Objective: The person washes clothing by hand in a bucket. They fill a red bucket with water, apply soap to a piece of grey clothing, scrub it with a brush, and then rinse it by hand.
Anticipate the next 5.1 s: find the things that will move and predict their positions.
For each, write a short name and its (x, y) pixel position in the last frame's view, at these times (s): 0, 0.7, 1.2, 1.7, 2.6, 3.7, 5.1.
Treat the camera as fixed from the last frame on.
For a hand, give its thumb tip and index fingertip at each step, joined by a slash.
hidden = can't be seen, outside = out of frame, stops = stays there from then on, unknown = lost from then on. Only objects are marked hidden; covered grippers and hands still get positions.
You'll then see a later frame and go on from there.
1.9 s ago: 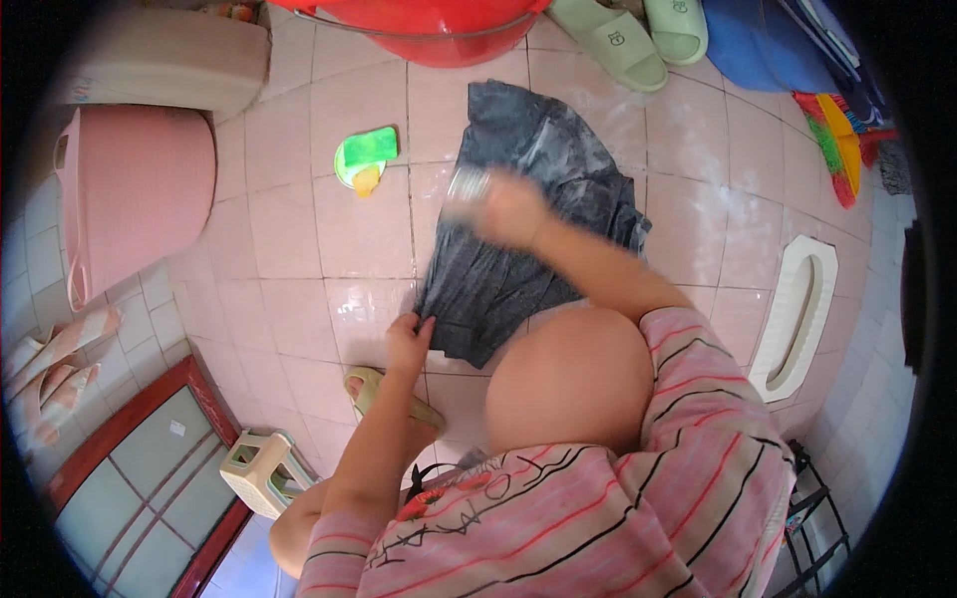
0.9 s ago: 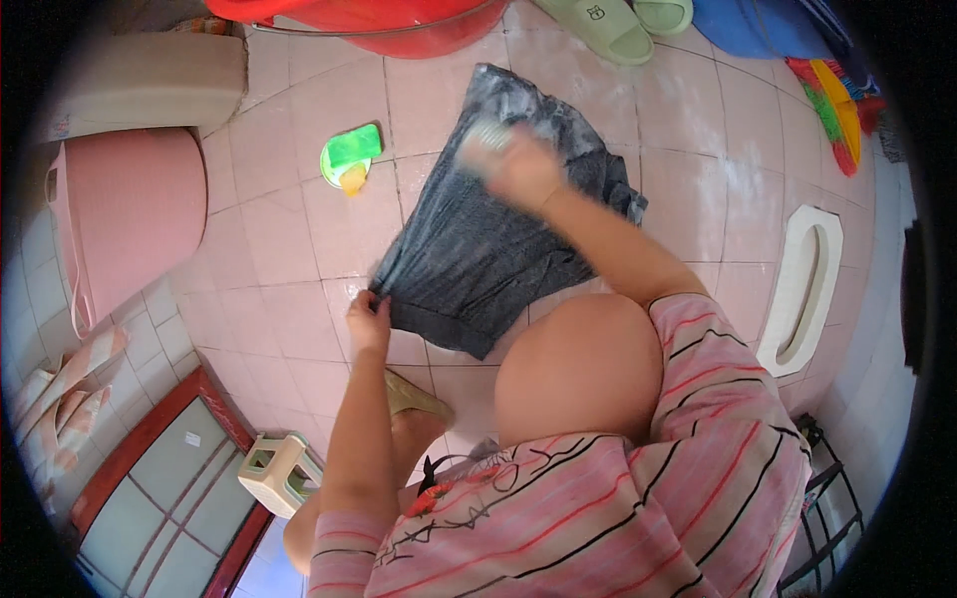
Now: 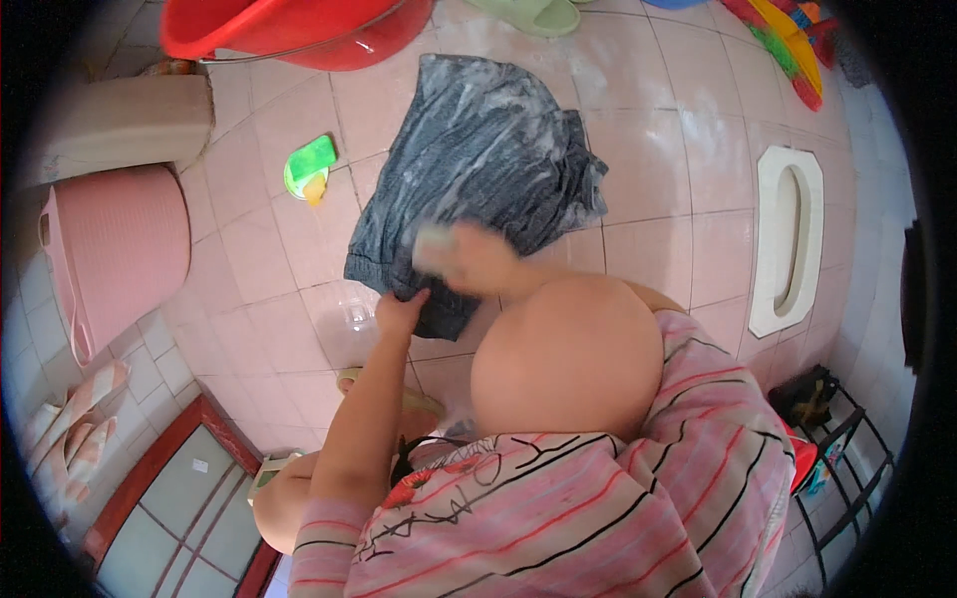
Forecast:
grey shorts: (471, 182) (469, 183) (475, 184) (463, 177) (492, 178) (482, 179) (495, 178)
white and red scrub brush: (435, 250) (535, 130) (540, 127) (573, 142) (458, 251) (500, 188) (464, 163)
left hand: (423, 288)/(401, 290) (402, 286)/(395, 281) (417, 280)/(406, 275) (403, 278)/(396, 277) (428, 278)/(406, 279) (375, 247)/(385, 250) (430, 261)/(418, 273)
right hand: (468, 251)/(444, 231) (529, 169)/(516, 140) (538, 159)/(532, 131) (559, 184)/(552, 158) (483, 253)/(457, 234) (510, 216)/(496, 187) (473, 204)/(460, 173)

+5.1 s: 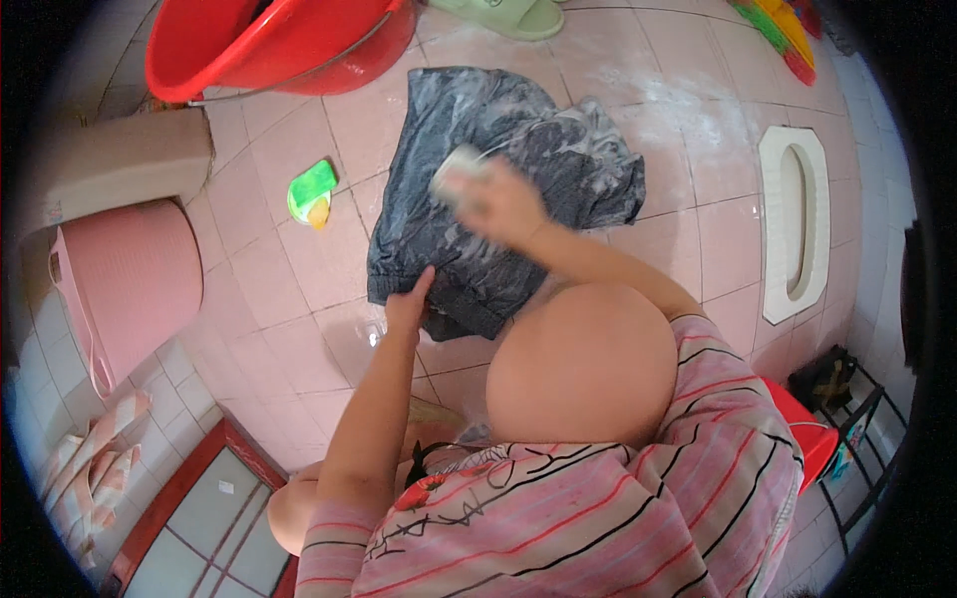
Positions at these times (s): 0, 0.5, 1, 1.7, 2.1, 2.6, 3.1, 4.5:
grey shorts: (493, 187) (505, 182) (500, 190) (490, 180) (487, 203) (490, 196) (489, 207) (384, 279)
white and red scrub brush: (459, 176) (486, 110) (494, 110) (397, 238) (437, 74) (440, 59) (450, 63) (442, 135)
left hand: (436, 276)/(426, 289) (443, 235)/(441, 247) (406, 245)/(432, 236) (419, 290)/(416, 306) (436, 326)/(418, 329) (418, 310)/(416, 329) (402, 316)/(403, 338) (476, 439)/(475, 427)
right hand: (472, 217)/(456, 188) (502, 143)/(489, 107) (498, 158)/(493, 118) (434, 257)/(403, 240) (451, 124)/(442, 96) (456, 106)/(448, 77) (462, 107)/(453, 82) (538, 147)/(546, 122)

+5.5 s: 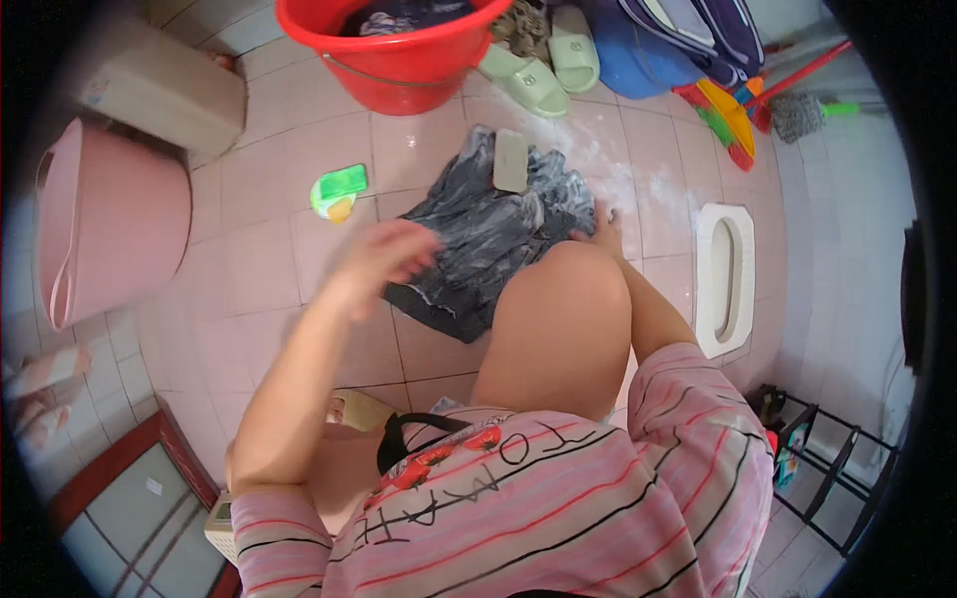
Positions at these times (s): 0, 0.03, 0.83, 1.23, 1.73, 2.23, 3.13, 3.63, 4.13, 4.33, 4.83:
grey shorts: (481, 235) (481, 235) (458, 195) (481, 201) (517, 236) (577, 245) (618, 270) (612, 239) (600, 248) (609, 267) (609, 256)
left hand: (474, 287)/(470, 283) (441, 263)/(436, 260) (452, 191)/(519, 196) (514, 186)/(532, 181) (547, 215)/(563, 223) (548, 197)/(568, 213) (548, 204)/(572, 212) (534, 181)/(573, 184) (528, 182)/(558, 211) (543, 202)/(560, 213) (533, 185)/(550, 206)
right hand: (583, 234)/(605, 207) (576, 231)/(604, 202) (497, 235)/(494, 215) (517, 188)/(525, 181) (548, 213)/(547, 203) (538, 227)/(541, 220) (575, 200)/(573, 208) (581, 190)/(557, 196) (501, 267)/(512, 240) (560, 225)/(573, 212) (518, 258)/(529, 235)

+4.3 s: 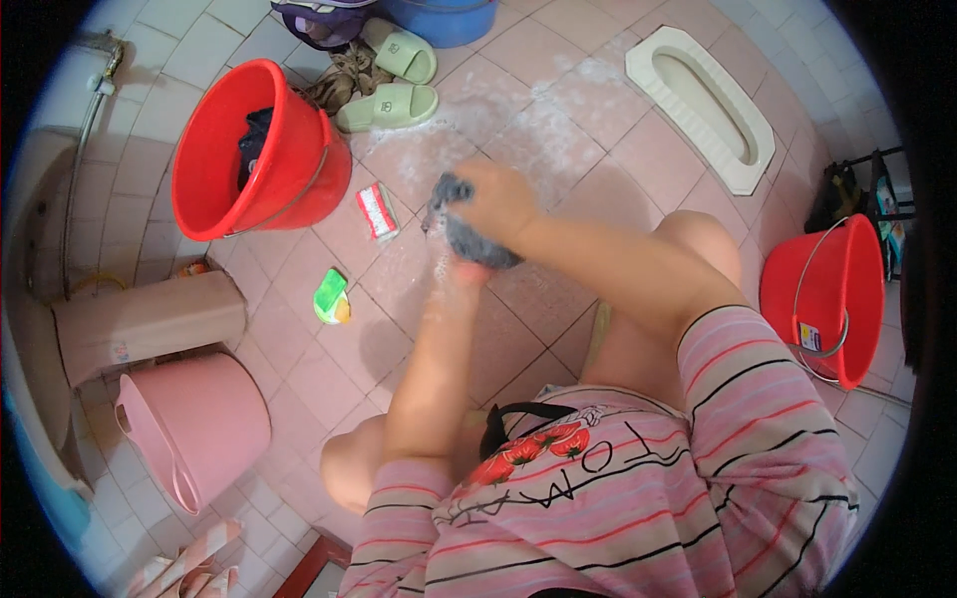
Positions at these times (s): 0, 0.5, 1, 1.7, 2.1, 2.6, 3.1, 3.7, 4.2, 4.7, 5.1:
grey shorts: (470, 227) (435, 229) (445, 232) (477, 212) (459, 223) (449, 211) (432, 230) (470, 219) (472, 241) (383, 229) (447, 218)
left hand: (450, 199)/(473, 193) (419, 200)/(444, 202) (419, 206)/(440, 205) (425, 194)/(470, 177) (436, 183)/(469, 173) (372, 220)/(371, 195) (413, 198)/(437, 184) (448, 183)/(462, 180) (391, 218)/(446, 193) (408, 200)/(435, 191) (437, 219)/(443, 202)
right hand: (447, 217)/(452, 196) (424, 275)/(421, 249) (416, 290)/(412, 262) (447, 185)/(443, 159) (441, 187)/(450, 179) (395, 223)/(402, 208) (396, 314)/(396, 300) (450, 173)/(461, 166) (409, 217)/(415, 207) (419, 225)/(431, 225) (440, 148)/(447, 159)

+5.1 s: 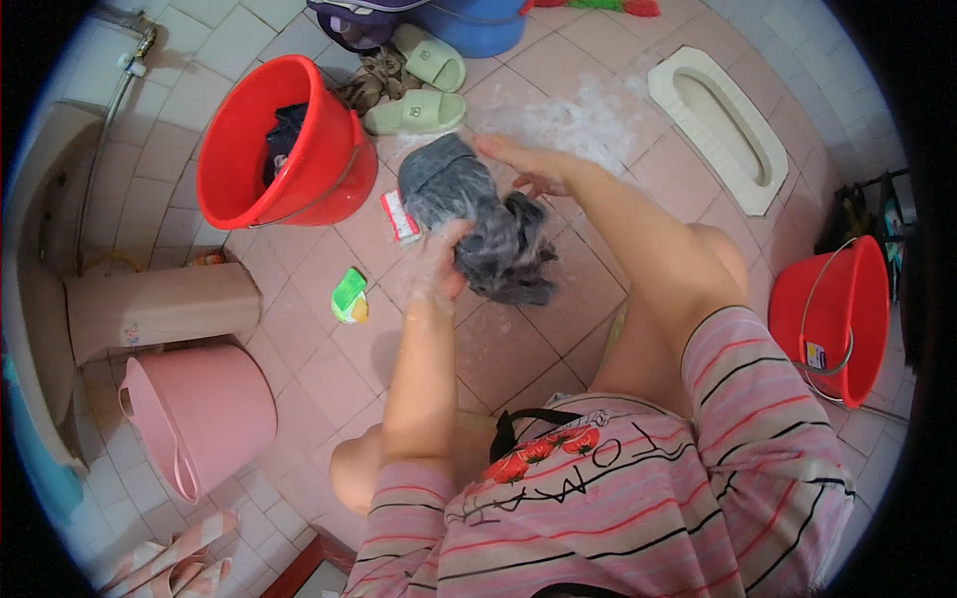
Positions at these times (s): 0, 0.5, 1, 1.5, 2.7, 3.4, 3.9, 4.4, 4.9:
grey shorts: (478, 221) (444, 228) (457, 233) (472, 241) (487, 244) (473, 246) (474, 237) (487, 234) (479, 228)
left hand: (470, 222)/(475, 205) (453, 224)/(512, 230) (448, 204)/(476, 192) (450, 228)/(476, 219) (452, 214)/(478, 203) (431, 219)/(454, 220) (425, 202)/(481, 195) (445, 215)/(477, 208) (443, 212)/(468, 205)
right hand: (476, 153)/(480, 164) (448, 273)/(439, 227) (455, 263)/(462, 242) (462, 284)/(465, 258) (456, 228)/(467, 216) (431, 265)/(443, 244) (457, 252)/(467, 228) (445, 268)/(454, 249) (453, 273)/(457, 248)

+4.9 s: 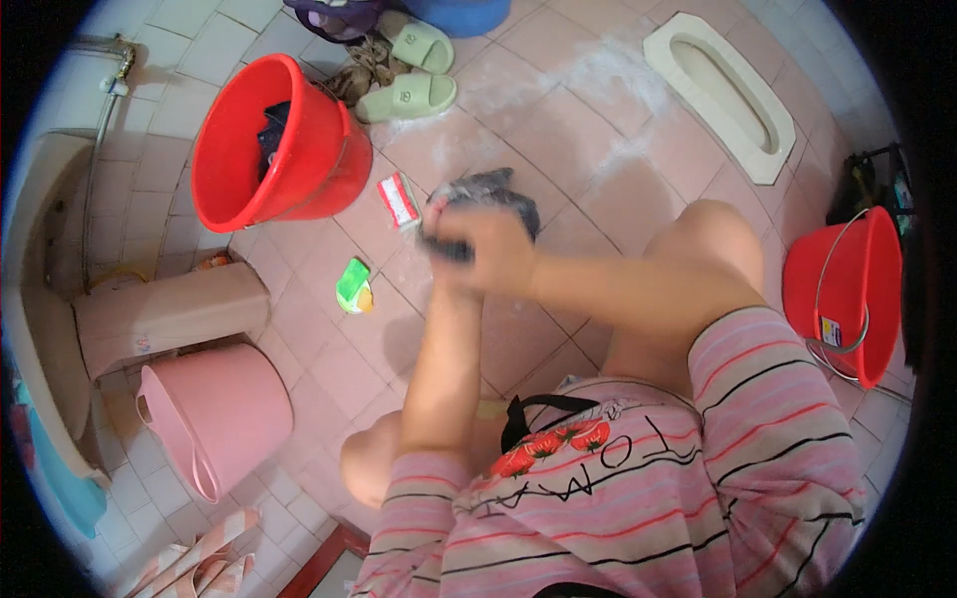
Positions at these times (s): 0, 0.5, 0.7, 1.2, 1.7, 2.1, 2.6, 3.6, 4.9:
grey shorts: (476, 209) (457, 218) (461, 216) (497, 205) (480, 204) (495, 223) (460, 248) (493, 206) (484, 213)
left hand: (438, 196)/(464, 187) (425, 182)/(471, 177) (432, 184)/(466, 184) (465, 187)/(487, 175) (458, 196)/(464, 178) (514, 280)/(506, 222) (429, 213)/(468, 196) (462, 184)/(483, 179) (457, 188)/(475, 175)
right hand: (450, 258)/(453, 232) (461, 223)/(463, 188) (451, 261)/(458, 234) (481, 171)/(503, 160) (499, 146)/(500, 150) (465, 132)/(456, 159) (457, 307)/(449, 283) (482, 177)/(487, 151) (470, 180)/(483, 175)

